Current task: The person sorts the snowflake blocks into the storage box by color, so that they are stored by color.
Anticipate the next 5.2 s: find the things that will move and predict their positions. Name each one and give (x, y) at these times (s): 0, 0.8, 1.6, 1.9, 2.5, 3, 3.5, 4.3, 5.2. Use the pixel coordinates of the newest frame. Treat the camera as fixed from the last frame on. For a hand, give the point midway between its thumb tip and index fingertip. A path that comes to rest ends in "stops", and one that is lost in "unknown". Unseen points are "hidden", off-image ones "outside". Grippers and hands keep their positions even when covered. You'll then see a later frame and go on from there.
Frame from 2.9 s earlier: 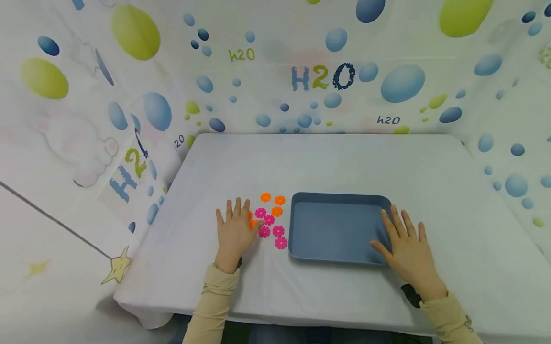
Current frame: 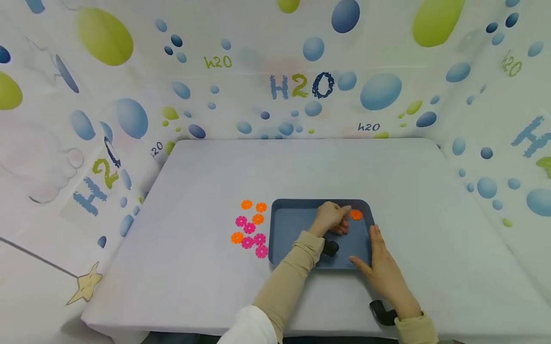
orange snowflake block: (237, 238) (237, 238) (236, 237) (234, 237) (255, 212) (322, 204) (341, 214) stops
left hand: (342, 213) (228, 215) (230, 232) (232, 234) (252, 212) (313, 202) (333, 218) (317, 198) (247, 209)

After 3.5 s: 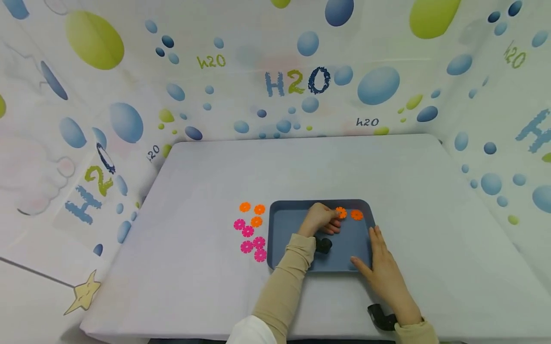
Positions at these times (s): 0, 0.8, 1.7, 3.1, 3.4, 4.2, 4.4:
orange snowflake block: (257, 222) (257, 222) (257, 222) (265, 203) (299, 204) (325, 214) (324, 215)
left hand: (334, 217) (316, 197) (246, 211) (261, 203) (293, 202) (319, 217) (318, 216)

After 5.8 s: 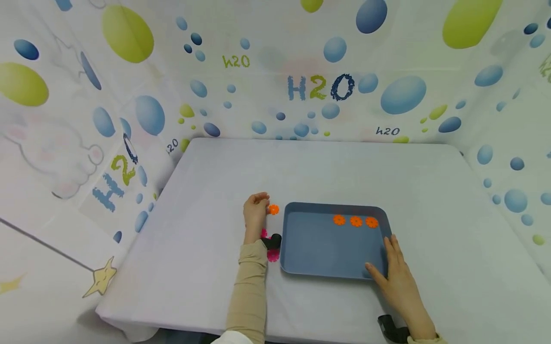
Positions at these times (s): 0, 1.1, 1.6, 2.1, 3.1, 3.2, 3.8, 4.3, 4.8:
orange snowflake block: (273, 209) (269, 207) (291, 195) (325, 216) stops
orange snowflake block: (257, 205) (257, 205) (257, 205) (257, 205) (257, 205) (257, 205) (256, 204) (259, 207) (268, 196)
left hand: (260, 197) (267, 206) (284, 192) (317, 214) (278, 183) (264, 183) (248, 203) (254, 205) (263, 194)

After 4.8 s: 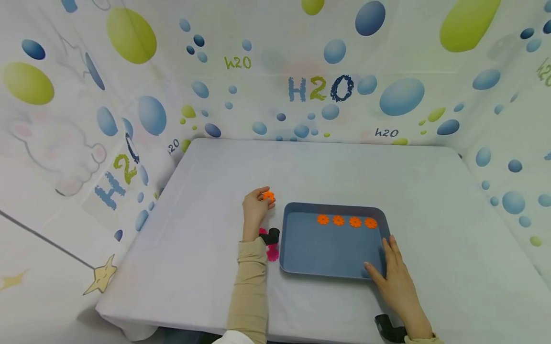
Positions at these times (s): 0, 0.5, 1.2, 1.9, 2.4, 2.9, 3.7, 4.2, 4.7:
orange snowflake block: (269, 196) (303, 201) (309, 219) stops
pink snowflake block: (251, 224) (251, 224) (251, 224) (251, 224) (251, 224) (251, 224) (260, 211) (325, 210) (364, 226)
left hand: (264, 194) (294, 200) (299, 218) (260, 199) (242, 218) (243, 223) (256, 210) (317, 208) (356, 226)

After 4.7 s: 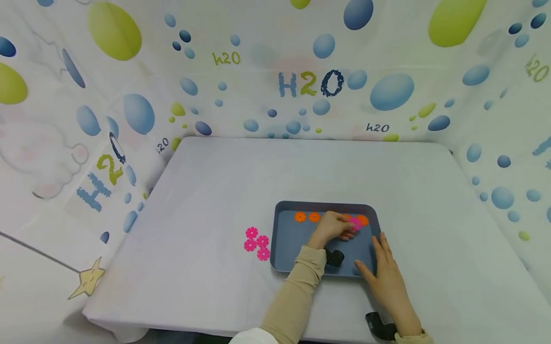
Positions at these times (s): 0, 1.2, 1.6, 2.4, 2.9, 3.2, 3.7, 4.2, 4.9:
pink snowflake block: (355, 224) (365, 235) stops
pink snowflake block: (250, 245) (250, 245) (250, 245) (247, 240) (291, 210) (338, 217) (350, 232) stops
left hand: (347, 223) (303, 201) (240, 227) (246, 240) (287, 208) (332, 215) (343, 228) (342, 228) (251, 216)

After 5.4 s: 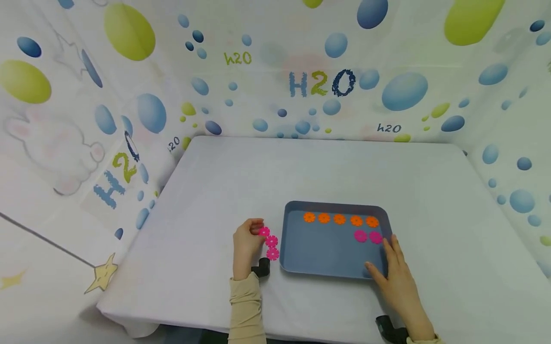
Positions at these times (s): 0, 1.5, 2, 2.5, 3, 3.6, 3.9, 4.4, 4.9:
pink snowflake block: (263, 231) (291, 205) (340, 227) (342, 232) stops
pink snowflake block: (272, 242) (272, 242) (272, 242) (272, 242) (272, 242) (272, 242) (272, 242) (271, 239) (263, 231)
left hand: (256, 229) (287, 204) (332, 228) (335, 237) (326, 217) (264, 215) (261, 230) (266, 235) (262, 230)

